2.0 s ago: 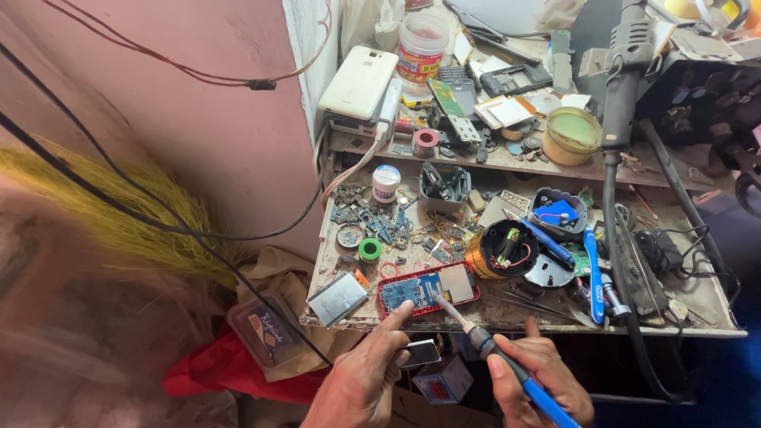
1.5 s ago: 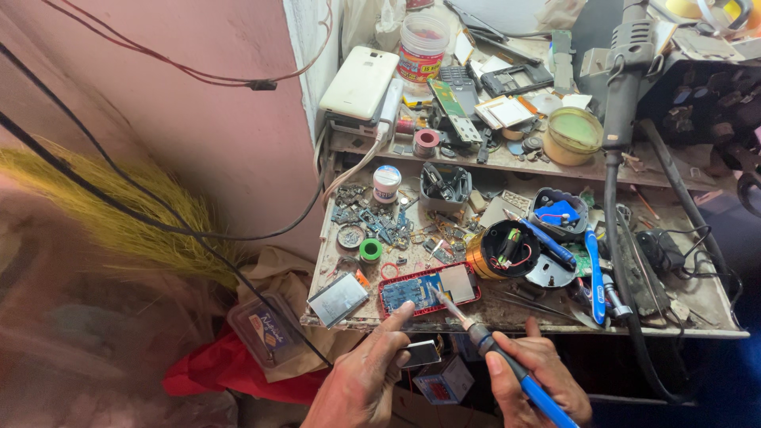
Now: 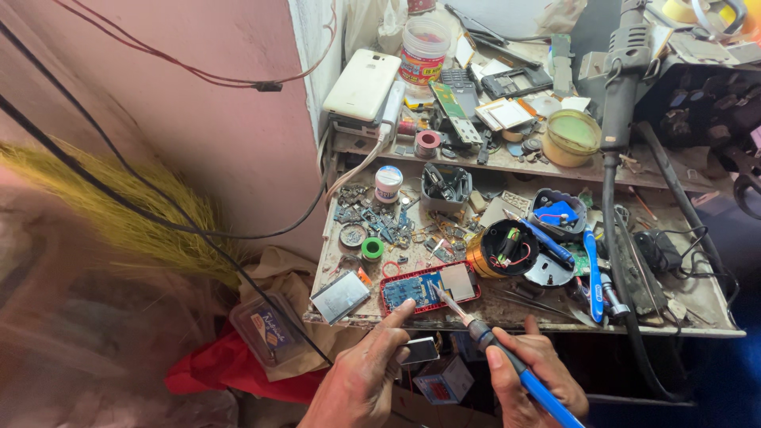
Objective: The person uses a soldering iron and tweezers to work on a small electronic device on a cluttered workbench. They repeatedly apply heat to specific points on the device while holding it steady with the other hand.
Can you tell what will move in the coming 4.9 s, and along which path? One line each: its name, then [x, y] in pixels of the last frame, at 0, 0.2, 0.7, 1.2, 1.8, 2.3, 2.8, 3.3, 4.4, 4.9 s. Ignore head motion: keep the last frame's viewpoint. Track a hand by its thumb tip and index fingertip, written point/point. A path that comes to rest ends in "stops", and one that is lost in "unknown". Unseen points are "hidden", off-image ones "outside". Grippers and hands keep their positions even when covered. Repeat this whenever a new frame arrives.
blue-handled soldering iron: [489, 342] [486, 341] [505, 349] [560, 402] outside outside [537, 359] [507, 366] [480, 357] [479, 357]
small phone LCD screen with flex cable: [419, 351] [419, 350] [419, 351] [418, 352] [420, 342] [415, 338] [382, 317] [389, 303] [400, 304] [401, 304]
left hand: [400, 354]/[403, 341] [399, 357]/[403, 341] [397, 356]/[404, 334] [403, 350]/[405, 337] [409, 337]/[420, 319] [403, 333]/[416, 314] [363, 330]/[374, 303] [390, 319]/[378, 295] [407, 323]/[387, 275] [409, 324]/[387, 277]
right hand: [493, 348]/[500, 330] [489, 348]/[496, 332] [519, 362]/[524, 344] [556, 418]/[578, 409] outside outside [547, 380]/[555, 355] [519, 378]/[528, 358] [490, 367]/[497, 352] [489, 364]/[495, 349]

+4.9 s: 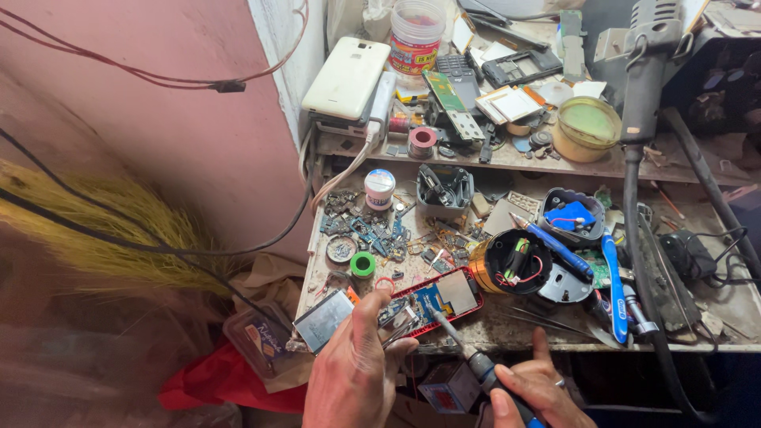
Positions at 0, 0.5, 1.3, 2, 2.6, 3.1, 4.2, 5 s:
blue-handled soldering iron: [486, 373] [484, 371] [497, 370] [563, 413] outside [499, 377] [493, 373] [554, 420]
right hand: [497, 380]/[504, 365] [497, 377]/[499, 362] [511, 380]/[513, 363] [572, 421]/[578, 407] outside/[614, 415] [514, 389]/[516, 369] [508, 385]/[510, 364] outside/[582, 416]

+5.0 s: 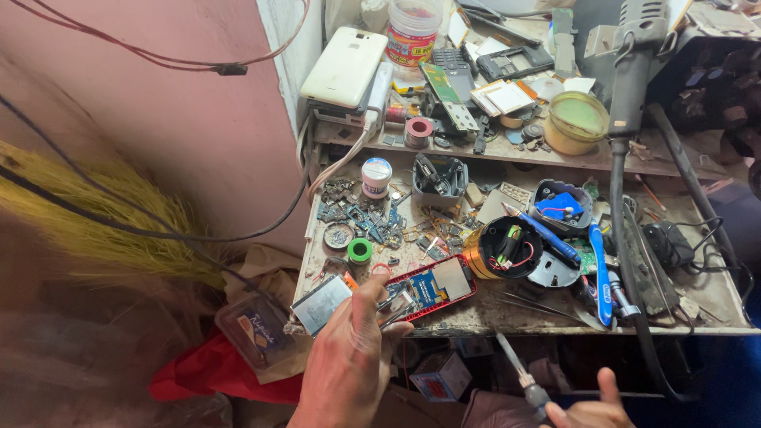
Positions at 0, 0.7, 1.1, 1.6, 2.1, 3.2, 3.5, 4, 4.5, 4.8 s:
blue-handled soldering iron: [540, 403] [515, 338] [473, 316] [478, 304] [477, 320] [475, 323] [476, 327] stops
opened red phone with blue circuit board: [427, 289] [427, 291] [423, 291] [418, 294] [417, 294] [416, 297] stops
small phone LCD screen with flex cable: [396, 304] [407, 299] [396, 295] [391, 296] [379, 289] stops
left hand: [403, 327]/[382, 277] [418, 325]/[406, 283] [404, 323]/[408, 289] [386, 332]/[407, 292] [387, 337]/[408, 294] [384, 335]/[407, 303] stops
right hand: [558, 414]/[566, 398] [508, 388]/[527, 353] [475, 360]/[457, 316] [465, 378]/[467, 313] [477, 355]/[464, 331] [470, 356]/[462, 338] [461, 353]/[462, 326] [463, 358]/[466, 324] [462, 357]/[465, 324] [462, 359]/[462, 335]

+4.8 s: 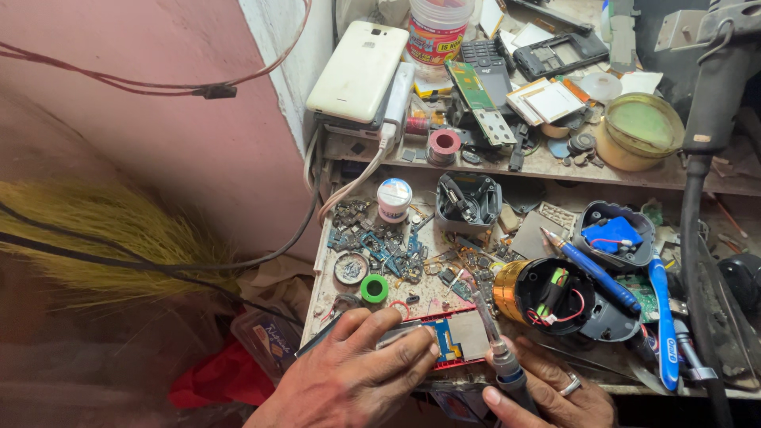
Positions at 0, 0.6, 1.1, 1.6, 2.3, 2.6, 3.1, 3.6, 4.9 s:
right hand: [491, 403]/[492, 378] [492, 405]/[492, 385] [494, 405]/[493, 383] [494, 406]/[493, 386] [495, 404]/[499, 364] stops

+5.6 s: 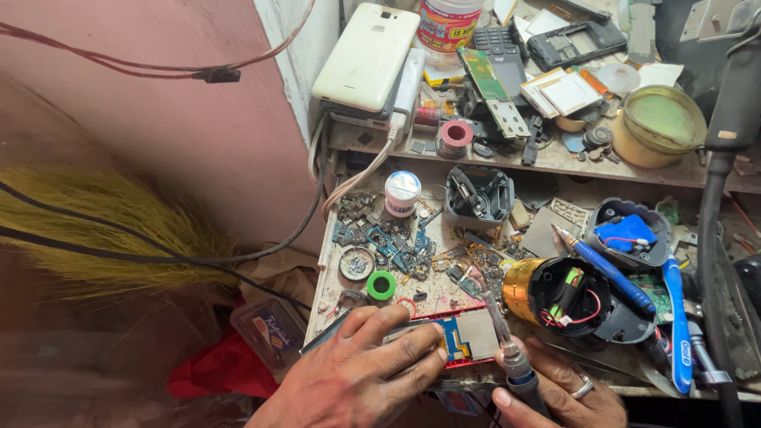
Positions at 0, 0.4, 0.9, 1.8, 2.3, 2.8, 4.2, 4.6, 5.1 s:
blue-handled soldering iron: [520, 373] [523, 388] [520, 391] [572, 401] [545, 405] [542, 402] [535, 386] stops
small phone LCD screen with flex cable: [402, 333] [403, 337] [401, 336] [401, 335] [401, 333] [401, 334] [409, 353] stops
right hand: [502, 402]/[508, 363] [502, 404]/[512, 369] [500, 401]/[509, 367] outside/[602, 389] outside/[571, 390] outside/[563, 396] [563, 421]/[555, 380] stops

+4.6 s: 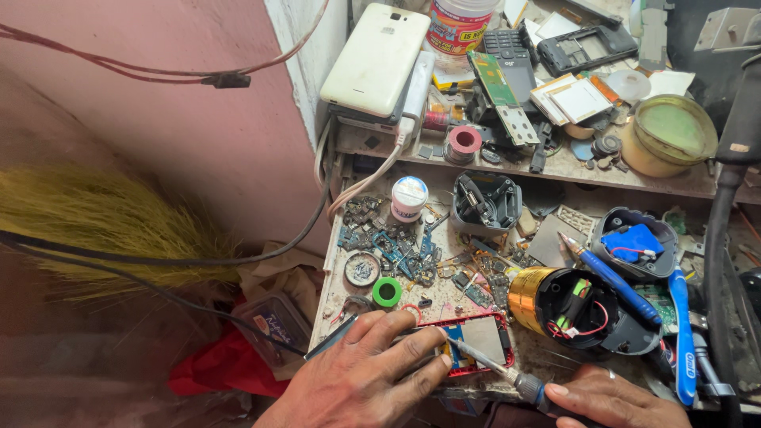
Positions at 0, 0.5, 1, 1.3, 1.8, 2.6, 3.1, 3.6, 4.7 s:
blue-handled soldering iron: [535, 391] [534, 389] [541, 396] [540, 397] [542, 405] [547, 410] [557, 409] [555, 410] [549, 405]
right hand: [560, 425]/[554, 385] [560, 423]/[556, 384] [571, 427]/[563, 388] outside/[562, 391] outside/[565, 400] outside/[573, 402] outside/[580, 402] outside/[577, 405] outside/[571, 401]

